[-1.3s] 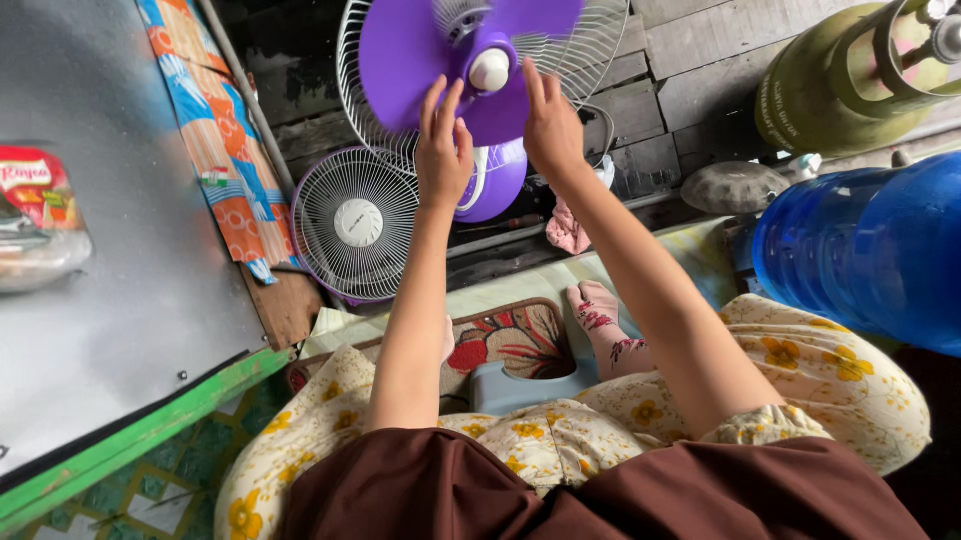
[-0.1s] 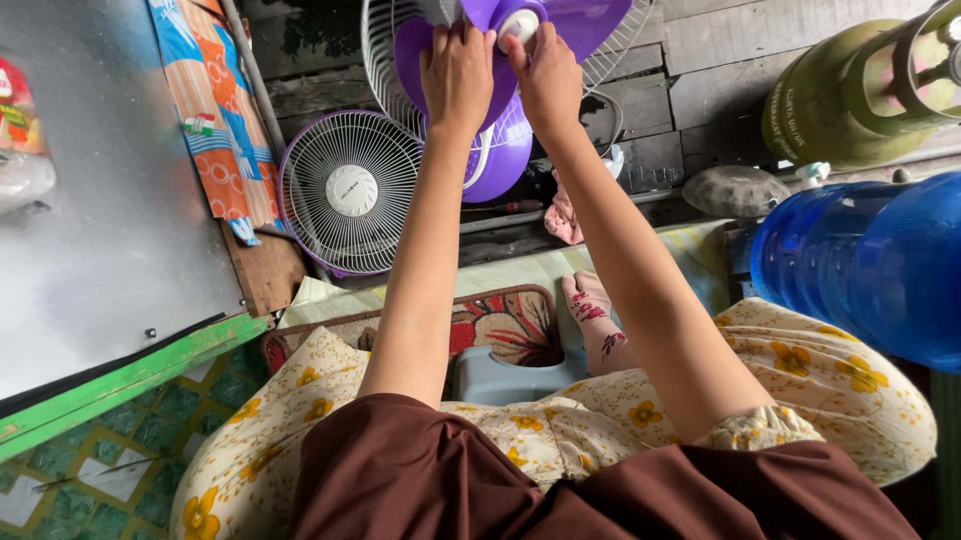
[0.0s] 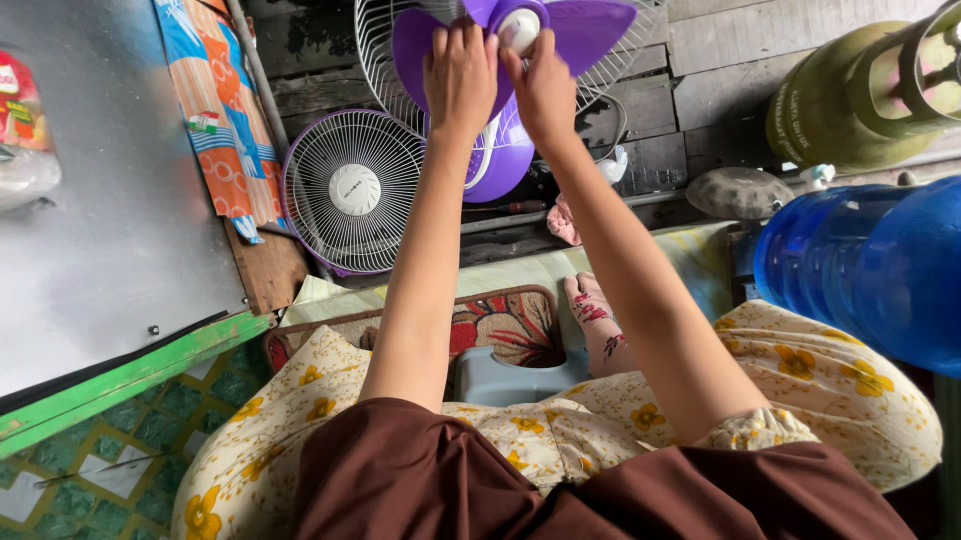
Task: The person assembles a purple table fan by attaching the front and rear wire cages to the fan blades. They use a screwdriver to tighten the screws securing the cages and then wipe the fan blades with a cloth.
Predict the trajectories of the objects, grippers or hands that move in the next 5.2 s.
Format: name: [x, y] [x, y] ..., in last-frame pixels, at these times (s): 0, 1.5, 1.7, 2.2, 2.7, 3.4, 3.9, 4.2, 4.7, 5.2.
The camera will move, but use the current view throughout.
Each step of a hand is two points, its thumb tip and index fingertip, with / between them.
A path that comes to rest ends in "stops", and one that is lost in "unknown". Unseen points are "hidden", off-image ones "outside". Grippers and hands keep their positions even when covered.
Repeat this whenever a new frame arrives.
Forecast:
purple plastic rim ring: [357, 192] [357, 192] [344, 206] [337, 206] [353, 189] [336, 199] [380, 149] [383, 122] [381, 135] [429, 192]
dark-handled screwdriver: [515, 207] [515, 207] [515, 207] [515, 207] [515, 207] [515, 207] [515, 207] [510, 211] [531, 234] [552, 213]
purple three-blade fan propeller: [503, 36] [494, 94] stops
white blade lock cap: [518, 30] [530, 66] [530, 66] [530, 66] [530, 66] [530, 66] [530, 66] [530, 66] [530, 66] hidden
left hand: [494, 40]/[479, 38] [330, 278]/[330, 290] [330, 280]/[335, 285] [338, 292]/[323, 303] [313, 281]/[317, 279] [353, 242]/[352, 227] [469, 209]/[472, 195] [469, 198]/[472, 186] [457, 201]/[470, 188] [436, 187]/[447, 169]
right hand: [505, 51]/[532, 53] [448, 240]/[459, 229] [444, 237]/[455, 225] [433, 235]/[435, 233] [455, 254]/[458, 248] [526, 247]/[528, 239] [542, 222]/[538, 216] [529, 215]/[528, 209] [541, 243]/[544, 230] [580, 234]/[567, 224]

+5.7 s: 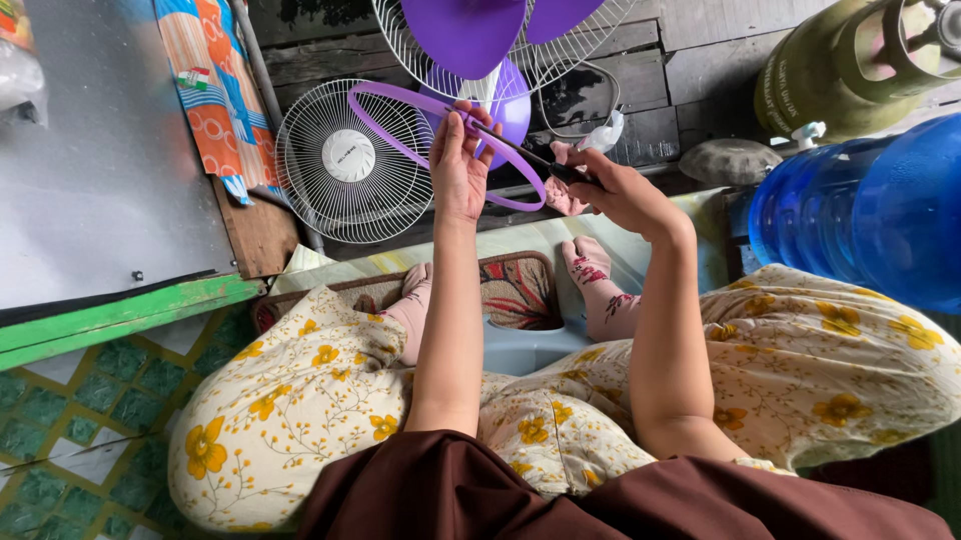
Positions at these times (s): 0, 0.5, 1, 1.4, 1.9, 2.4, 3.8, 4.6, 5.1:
purple plastic rim ring: [446, 145] [457, 149] [453, 147] [432, 145] [428, 139] [423, 137] [422, 133] [408, 148] [426, 136]
dark-handled screwdriver: [550, 165] [545, 163] [544, 162] [537, 157] [532, 160] [528, 162] [527, 156] [570, 161] [515, 193]
left hand: [452, 117]/[466, 107] [446, 116]/[462, 107] [444, 113]/[462, 104] [439, 109]/[455, 99] [434, 107]/[450, 99] [430, 107]/[446, 97] [431, 105]/[446, 94] [373, 144]/[393, 150] [410, 140]/[422, 133]
right hand: [573, 188]/[565, 161] [562, 186]/[565, 162] [560, 184]/[564, 159] [556, 181]/[575, 158] [557, 185]/[559, 169] [562, 177]/[557, 170] [563, 175]/[561, 174] [583, 182]/[584, 176] [513, 182]/[522, 181]

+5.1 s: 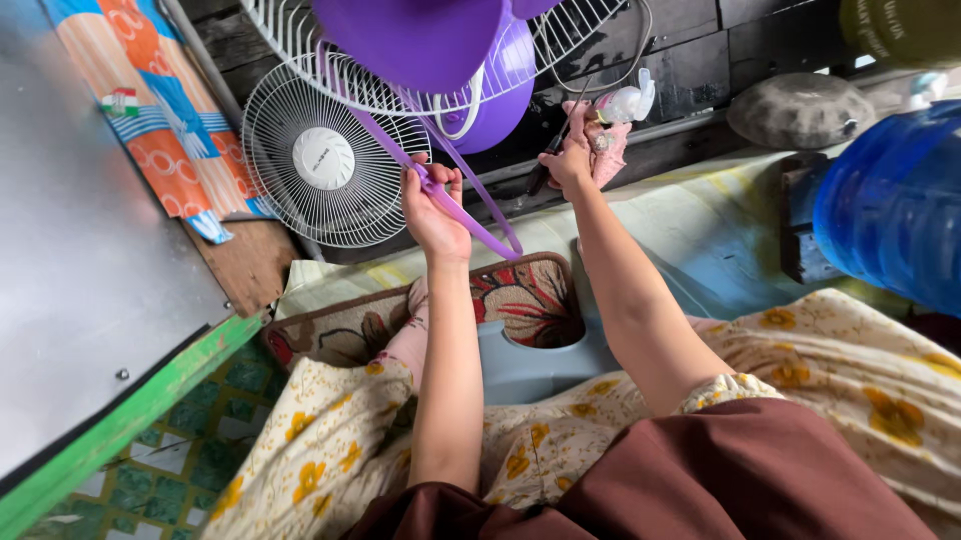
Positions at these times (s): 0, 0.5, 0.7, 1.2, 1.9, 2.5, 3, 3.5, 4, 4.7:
purple plastic rim ring: [428, 162] [462, 169] [463, 172] [410, 186] [340, 321] [412, 163] outside outside outside outside
dark-handled screwdriver: [544, 168] [528, 161] [521, 158] [514, 139] stops
left hand: [409, 171]/[423, 158] [416, 162]/[430, 152] [413, 166]/[428, 157] [393, 193]/[406, 195] [290, 293]/[314, 289] [284, 168]/[251, 114] outside outside outside [294, 75]/[262, 50]
right hand: [540, 156]/[550, 152] [528, 143]/[548, 134] [523, 140]/[548, 129] [503, 152]/[507, 138] [460, 174]/[454, 123] [559, 36]/[561, 17] outside outside outside outside

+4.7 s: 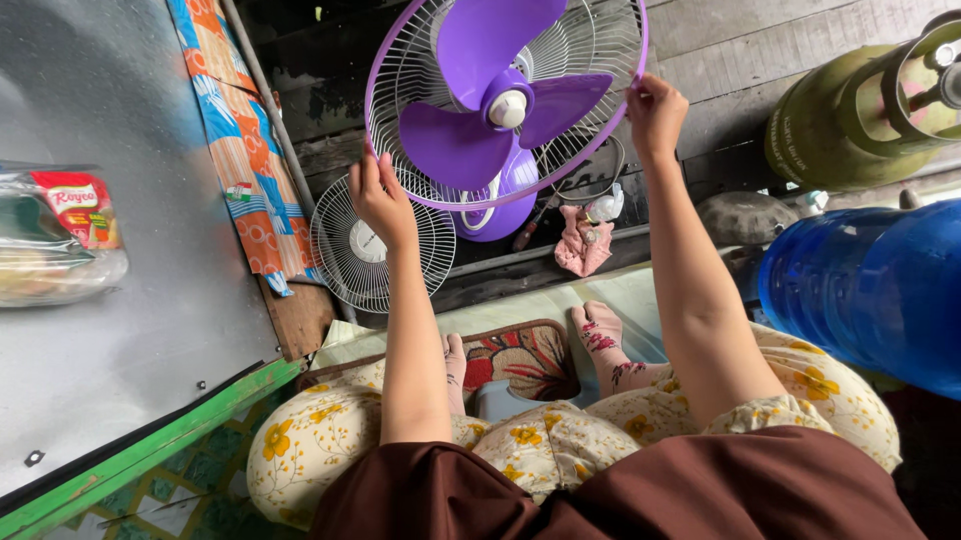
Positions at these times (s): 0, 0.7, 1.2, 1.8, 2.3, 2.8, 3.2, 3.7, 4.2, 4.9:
left hand: [386, 156]/[370, 142] [416, 185]/[414, 181] [417, 184]/[414, 180] [417, 183]/[414, 178] [422, 182]/[420, 177] [422, 182]/[418, 176] [422, 182]/[419, 176] [418, 180]/[414, 177] [406, 176]/[398, 174] [377, 157]/[369, 152]
right hand: [630, 91]/[630, 82] [575, 154]/[573, 150] [559, 165]/[560, 161] [548, 170]/[547, 167] [530, 187]/[530, 181] [515, 187]/[515, 181] [481, 198]/[483, 192] [465, 201]/[466, 198] [482, 197]/[483, 190] [595, 124]/[597, 117]

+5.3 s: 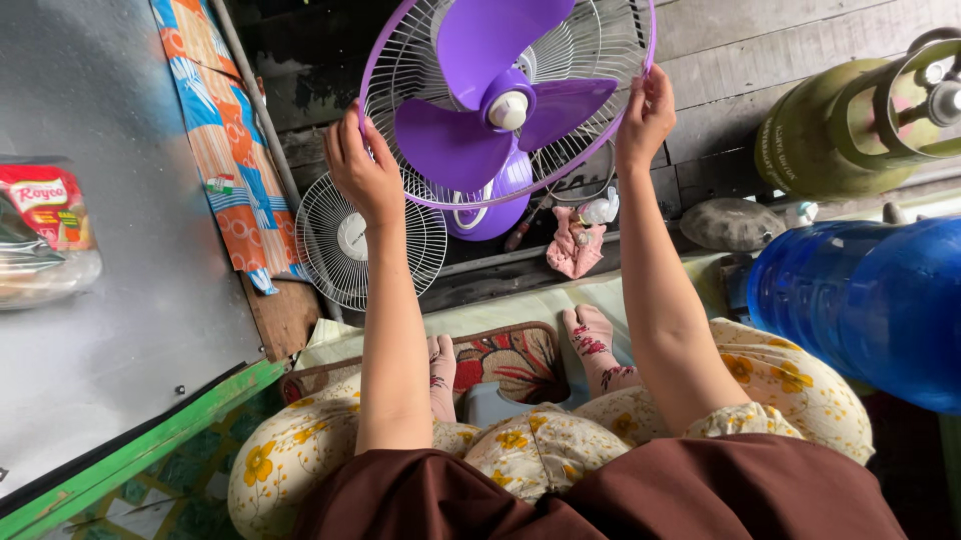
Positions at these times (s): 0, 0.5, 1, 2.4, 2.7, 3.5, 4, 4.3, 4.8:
purple plastic rim ring: [508, 81] [516, 84] [513, 82] [522, 80] [537, 93] stops
white wire front fan cage: [363, 237] [363, 237] [363, 237] [363, 237] [363, 237] [397, 258] [405, 267] stops
left hand: [366, 121]/[357, 107] [382, 83]/[372, 54] [389, 31]/[388, 27] [381, 131]/[360, 123] [368, 261]/[369, 272] [364, 314]/[356, 315] [361, 310]/[361, 316] [363, 316]/[372, 325] [349, 311]/[355, 323]
right hand: [637, 80]/[646, 65] [643, 29]/[649, 4] outside [514, 70]/[514, 42] [441, 254]/[429, 254] [455, 231]/[469, 209] [450, 233]/[466, 218] [454, 229]/[476, 219] [451, 229]/[477, 224]

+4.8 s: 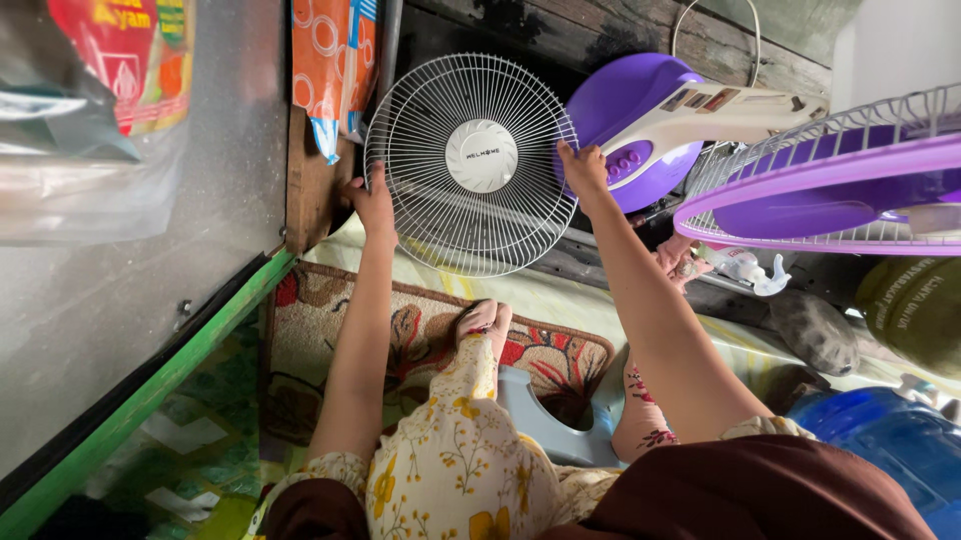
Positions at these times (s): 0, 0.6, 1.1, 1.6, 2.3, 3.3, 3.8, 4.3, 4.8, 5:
white wire front fan cage: [478, 159] [483, 193] [464, 209] [535, 233] outside [919, 217] [931, 226] [916, 215] [921, 214] [926, 217]
left hand: [377, 164]/[371, 178] [367, 204]/[368, 216] [324, 257]/[309, 223] [334, 335]/[282, 229] [908, 339]/[895, 141] [798, 210]/[769, 125] [814, 242]/[793, 153] [795, 224]/[772, 138] [799, 225]/[793, 150] [791, 222]/[811, 161]
right hand: [559, 141]/[584, 149] [575, 177]/[584, 170] [586, 236]/[614, 171] [657, 273]/[705, 213] outside outside outside outside stops

